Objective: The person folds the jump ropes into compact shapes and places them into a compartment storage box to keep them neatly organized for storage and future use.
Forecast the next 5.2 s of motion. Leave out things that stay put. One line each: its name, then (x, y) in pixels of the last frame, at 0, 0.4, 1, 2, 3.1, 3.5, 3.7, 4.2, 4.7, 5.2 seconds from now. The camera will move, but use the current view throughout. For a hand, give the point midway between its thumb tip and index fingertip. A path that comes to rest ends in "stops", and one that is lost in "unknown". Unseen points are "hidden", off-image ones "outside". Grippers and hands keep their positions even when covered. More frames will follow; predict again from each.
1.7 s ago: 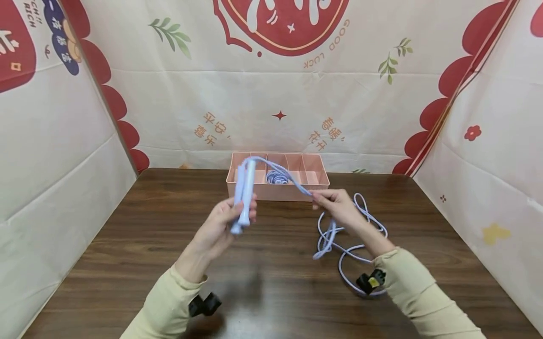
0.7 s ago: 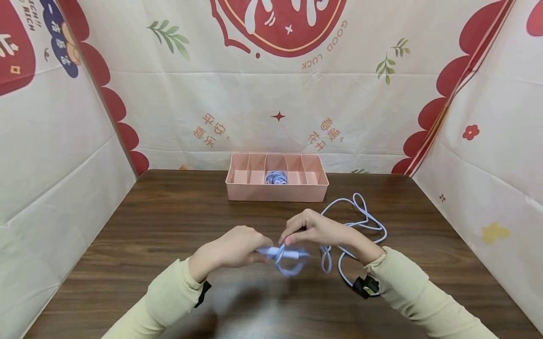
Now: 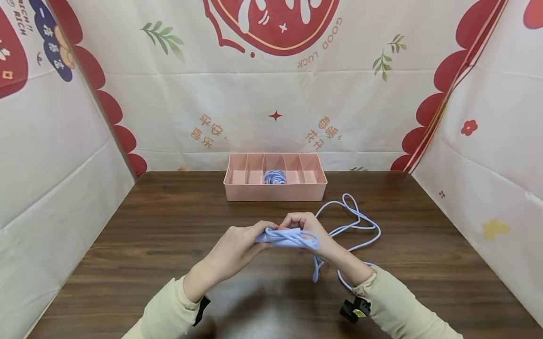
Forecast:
light blue jump rope: (287, 238) (256, 206) (218, 189) (261, 283) (294, 260) (279, 221) (261, 207) (230, 189) (231, 196) (251, 210)
left hand: (282, 236) (257, 215) (227, 199) (248, 275) (287, 261) (275, 229) (263, 217) (241, 200) (240, 204) (255, 222)
right hand: (287, 233) (291, 233) (303, 239) (295, 223) (279, 228) unknown

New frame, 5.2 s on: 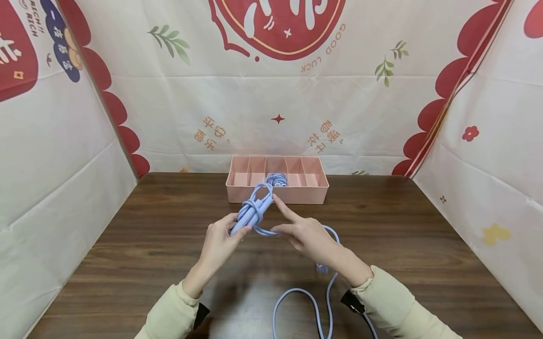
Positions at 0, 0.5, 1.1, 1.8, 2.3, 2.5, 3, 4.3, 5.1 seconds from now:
light blue jump rope: (254, 212) (259, 215) (264, 218) (264, 221) (242, 213) (236, 211) (229, 199) (283, 211) (249, 187)
left hand: (257, 224) (265, 229) (272, 229) (277, 233) (258, 219) (251, 218) (243, 206) (277, 216) (253, 185)
right hand: (287, 231) (284, 232) (291, 226) (292, 225) (289, 226) (290, 228) (291, 233) (279, 179) (265, 199)

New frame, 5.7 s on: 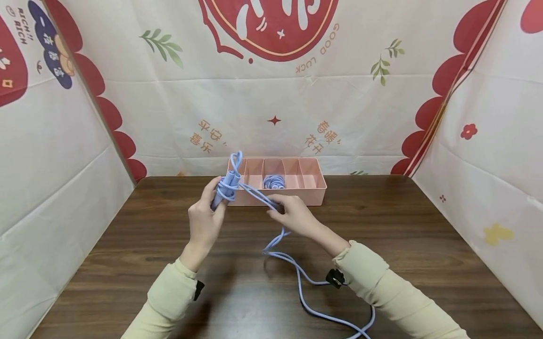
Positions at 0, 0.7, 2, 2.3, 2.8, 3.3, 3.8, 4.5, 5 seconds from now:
light blue jump rope: (227, 187) (197, 182) (262, 273) (291, 297) (290, 255) (276, 236) (241, 211) (253, 227) (265, 263)
left hand: (231, 187) (202, 181) (252, 268) (283, 282) (283, 258) (271, 241) (241, 218) (253, 235) (262, 263)
right hand: (274, 207) (277, 222) (283, 199) (279, 199) (277, 212) (280, 225) (269, 241) (271, 247) (278, 245)

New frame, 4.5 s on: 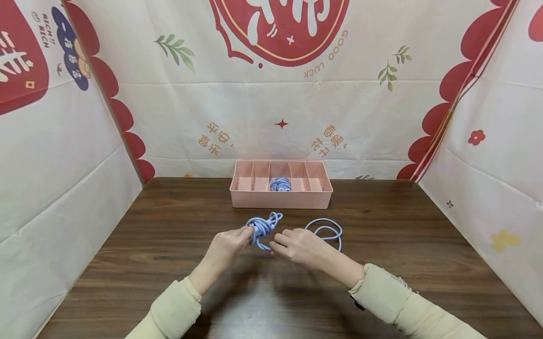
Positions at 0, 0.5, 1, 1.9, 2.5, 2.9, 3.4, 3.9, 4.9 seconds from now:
light blue jump rope: (261, 228) (273, 264) (278, 267) (267, 232) (239, 204) (218, 196) (241, 212) (291, 278) (291, 246)
left hand: (260, 235) (270, 263) (276, 268) (265, 234) (239, 210) (219, 203) (239, 218) (285, 275) (288, 250)

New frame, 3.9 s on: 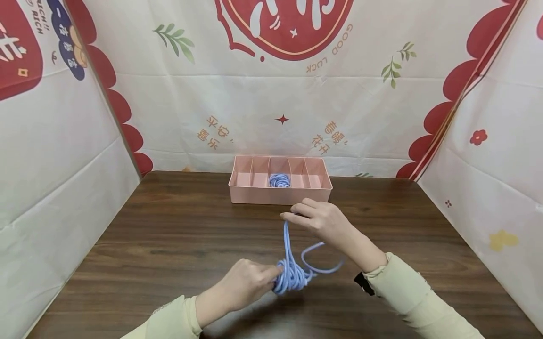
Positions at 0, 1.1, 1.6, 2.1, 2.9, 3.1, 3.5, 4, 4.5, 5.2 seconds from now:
light blue jump rope: (291, 276) (291, 244) (260, 214) (272, 228) (284, 256) (284, 257) (291, 256) (265, 223) (248, 213) (262, 225)
left hand: (284, 273) (289, 249) (260, 218) (272, 231) (288, 256) (287, 257) (287, 256) (264, 226) (250, 218) (262, 227)

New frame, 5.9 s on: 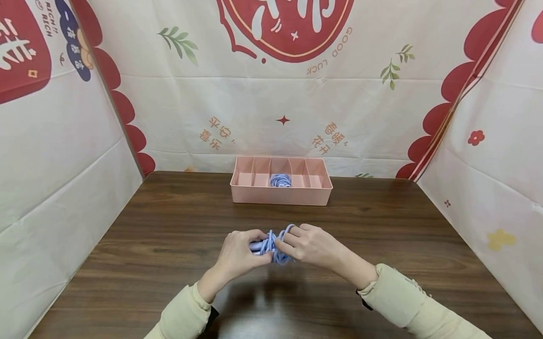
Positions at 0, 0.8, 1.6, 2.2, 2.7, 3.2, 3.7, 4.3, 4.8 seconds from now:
light blue jump rope: (272, 246) (271, 233) (270, 230) (268, 230) (267, 225) (267, 226) (269, 230) (267, 230) (264, 232)
left hand: (278, 247) (275, 237) (274, 232) (274, 234) (273, 231) (273, 230) (275, 234) (274, 236) (271, 232)
right hand: (289, 240) (292, 220) (289, 212) (284, 215) (286, 217) (281, 219) (281, 226) (278, 221) (280, 220)

